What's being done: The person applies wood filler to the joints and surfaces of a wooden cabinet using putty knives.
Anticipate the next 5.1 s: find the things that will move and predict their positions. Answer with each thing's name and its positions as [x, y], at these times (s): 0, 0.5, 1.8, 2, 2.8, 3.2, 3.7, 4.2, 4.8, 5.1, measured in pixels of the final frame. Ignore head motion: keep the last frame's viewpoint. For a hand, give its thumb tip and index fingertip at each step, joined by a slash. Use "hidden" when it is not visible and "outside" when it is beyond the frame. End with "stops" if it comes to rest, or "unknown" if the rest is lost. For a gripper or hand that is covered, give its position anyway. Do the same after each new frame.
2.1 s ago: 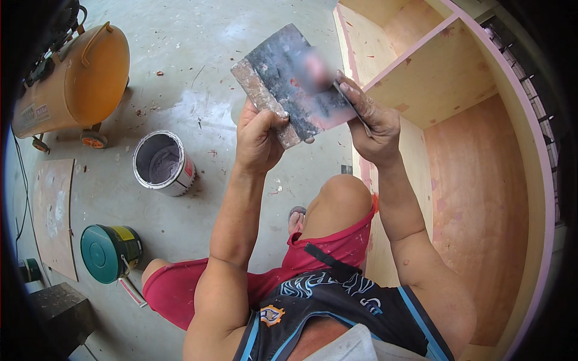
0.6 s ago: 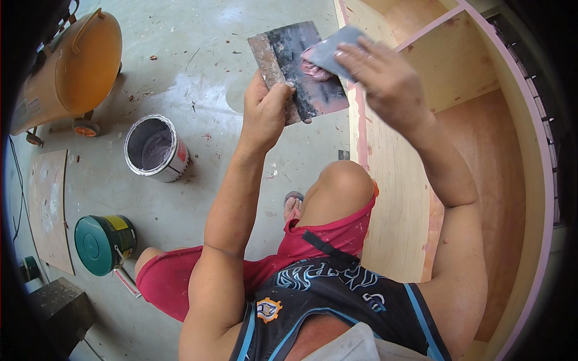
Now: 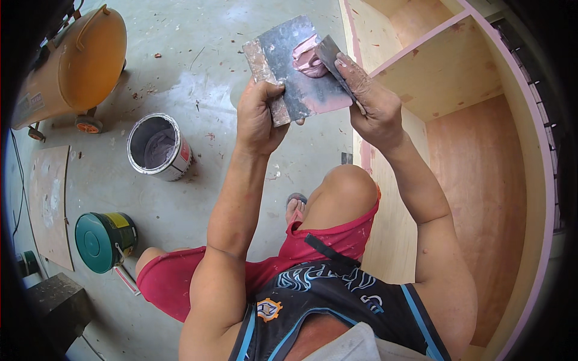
wide putty knife with worn brown handle: [294, 69] [270, 56] [315, 68] [281, 61] [282, 56] [265, 64] [286, 73] [289, 70] [275, 66] [273, 69]
smaller putty knife with cream handle: [338, 69] [376, 84] [359, 56] [400, 56] [360, 70] [322, 55] [341, 67] [350, 46] [324, 64] [325, 63]
left hand: [275, 86]/[289, 66] [270, 78]/[267, 51] [311, 105]/[310, 77] [270, 88]/[275, 55] [263, 104]/[271, 88] [263, 81]/[266, 53] [278, 88]/[277, 66] [279, 83]/[285, 63] [258, 80]/[267, 63] [256, 89]/[265, 63]
right hand: [357, 93]/[339, 64] [383, 94]/[380, 77] [380, 64]/[375, 57] [403, 76]/[398, 50] [359, 80]/[348, 52] [356, 70]/[339, 58] [365, 80]/[351, 66] [369, 69]/[352, 51] [348, 83]/[327, 55] [353, 87]/[331, 65]

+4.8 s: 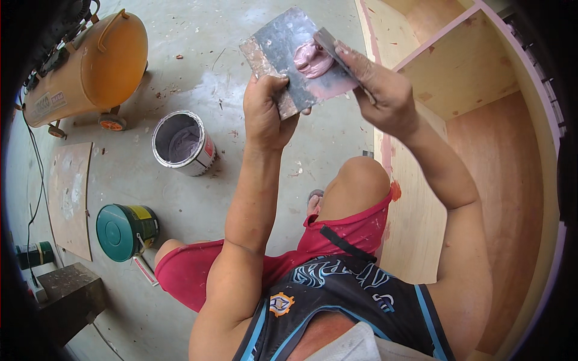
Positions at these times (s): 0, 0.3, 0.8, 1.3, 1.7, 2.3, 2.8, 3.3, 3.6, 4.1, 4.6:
wide putty knife with worn brown handle: [296, 62] [295, 65] [295, 53] [332, 73] [341, 74] [399, 97] [449, 147] [463, 179] [457, 195] [447, 197] [444, 228]
smaller putty knife with cream handle: [341, 60] [343, 59] [374, 86] [373, 83] [385, 97] [429, 112] [465, 159] [475, 231] [471, 208] [385, 321] [328, 340]
left hand: [280, 76]/[289, 60] [279, 84]/[287, 60] [305, 80]/[295, 54] [337, 110]/[341, 88] [335, 91]/[340, 79] [390, 97]/[393, 90] [443, 139]/[448, 143] [460, 170]/[465, 174] [458, 185]/[462, 189] [445, 186]/[449, 196] [446, 220]/[443, 232]
right hand: [365, 77]/[343, 51] [370, 82]/[348, 61] [392, 93]/[387, 80] [388, 88]/[378, 74] [388, 116]/[396, 103] [432, 128]/[431, 112] [466, 177]/[469, 159] [470, 241]/[478, 225] [477, 219]/[479, 206] [375, 321]/[381, 323] [327, 341]/[325, 343]

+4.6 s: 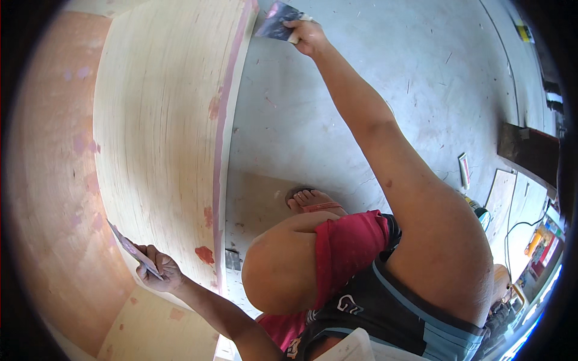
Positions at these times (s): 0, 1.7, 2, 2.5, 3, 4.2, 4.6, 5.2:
wide putty knife with worn brown handle: [135, 252] [158, 243] [159, 243] [162, 240] [167, 239] [177, 241] [180, 232] [181, 235]
smaller putty knife with cream handle: [282, 23] [254, 18] [273, 23] [273, 18] [253, 25] [247, 40] [252, 73] [253, 48]
left hand: [141, 267]/[132, 243] [164, 257]/[160, 241] [176, 250]/[163, 243] [180, 246]/[166, 241] [173, 255]/[167, 236] [188, 255]/[179, 241] [182, 249]/[181, 226] [188, 249]/[184, 237]
right hand: [286, 21]/[287, 16] [265, 13]/[263, 19] [276, 20]/[279, 20] [282, 12]/[277, 12] [253, 31]/[253, 33] [249, 51]/[244, 41] [252, 78]/[248, 75] [257, 57]/[255, 45]

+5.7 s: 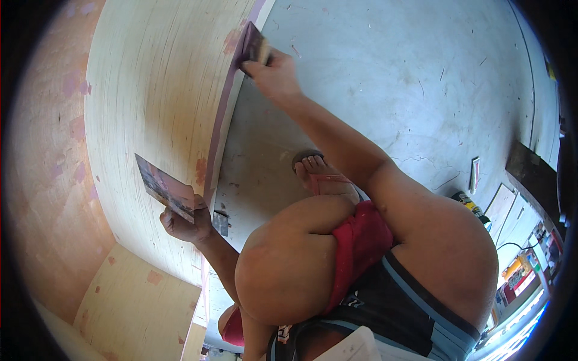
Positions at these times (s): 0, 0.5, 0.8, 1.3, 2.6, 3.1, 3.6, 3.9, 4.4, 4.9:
wide putty knife with worn brown handle: [167, 189] [165, 196] [158, 182] [186, 171] [129, 283] [142, 314] [129, 290] [152, 283] [178, 290] [183, 296]
smaller putty knife with cream handle: [252, 49] outside outside [258, 81] [185, 318] [196, 337] [191, 294] [286, 112] [260, 88] [256, 69]
left hand: [181, 195]/[172, 194] [167, 222]/[164, 200] [160, 211]/[158, 184] [185, 195]/[181, 175] [135, 287]/[121, 278] [148, 316]/[129, 307] [139, 295]/[127, 288] [160, 296]/[154, 283] [185, 301]/[176, 285] [189, 306]/[181, 291]
right hand: [247, 69]/[247, 59] outside outside [270, 106]/[261, 83] [204, 312]/[178, 315] [222, 334]/[182, 333] [210, 297]/[185, 298] [291, 120]/[290, 104] [260, 92]/[260, 84] [261, 68]/[262, 65]

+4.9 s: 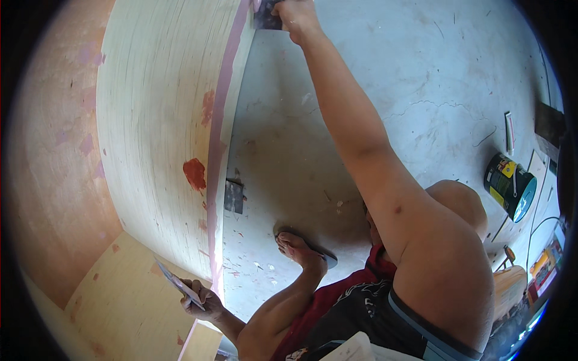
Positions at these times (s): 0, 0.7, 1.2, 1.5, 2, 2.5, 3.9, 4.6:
wide putty knife with worn brown handle: [180, 284] [181, 281] [182, 276] [183, 278] [183, 274] [182, 282] [180, 264] [166, 300]
smaller putty knife with cream handle: [269, 14] [253, 59] [271, 28] [266, 32] [234, 126] [238, 120] [221, 247] [211, 287]
left hand: [186, 297]/[179, 277] [185, 297]/[178, 276] [188, 292]/[178, 268] [188, 293]/[182, 272] [187, 291]/[176, 264] [189, 297]/[175, 270] [190, 280]/[179, 262] [180, 309]/[169, 302]
right hand: [275, 12]/[276, 11] [248, 67]/[245, 64] [271, 36]/[267, 28] [263, 37]/[256, 24] [238, 135]/[231, 119] [237, 130]/[235, 114] [234, 239]/[203, 255] [223, 277]/[209, 283]

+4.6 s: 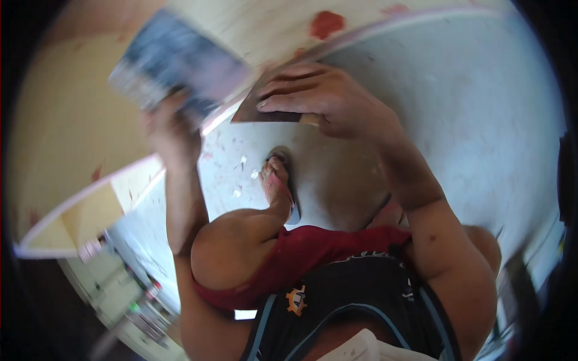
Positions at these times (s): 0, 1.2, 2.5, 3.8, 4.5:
wide putty knife with worn brown handle: [178, 69] [200, 99] [217, 79] [202, 90] [299, 56]
smaller putty knife with cream handle: [269, 101] [354, 60] [295, 91] [303, 81] [367, 131]
left hand: [181, 95]/[175, 76] [184, 116]/[193, 96] [190, 92]/[217, 72] [187, 110]/[199, 95] [274, 73]/[298, 43]
right hand: [302, 105]/[277, 94] [350, 58]/[350, 59] [307, 108]/[293, 85] [298, 97]/[304, 84] [367, 149]/[363, 111]

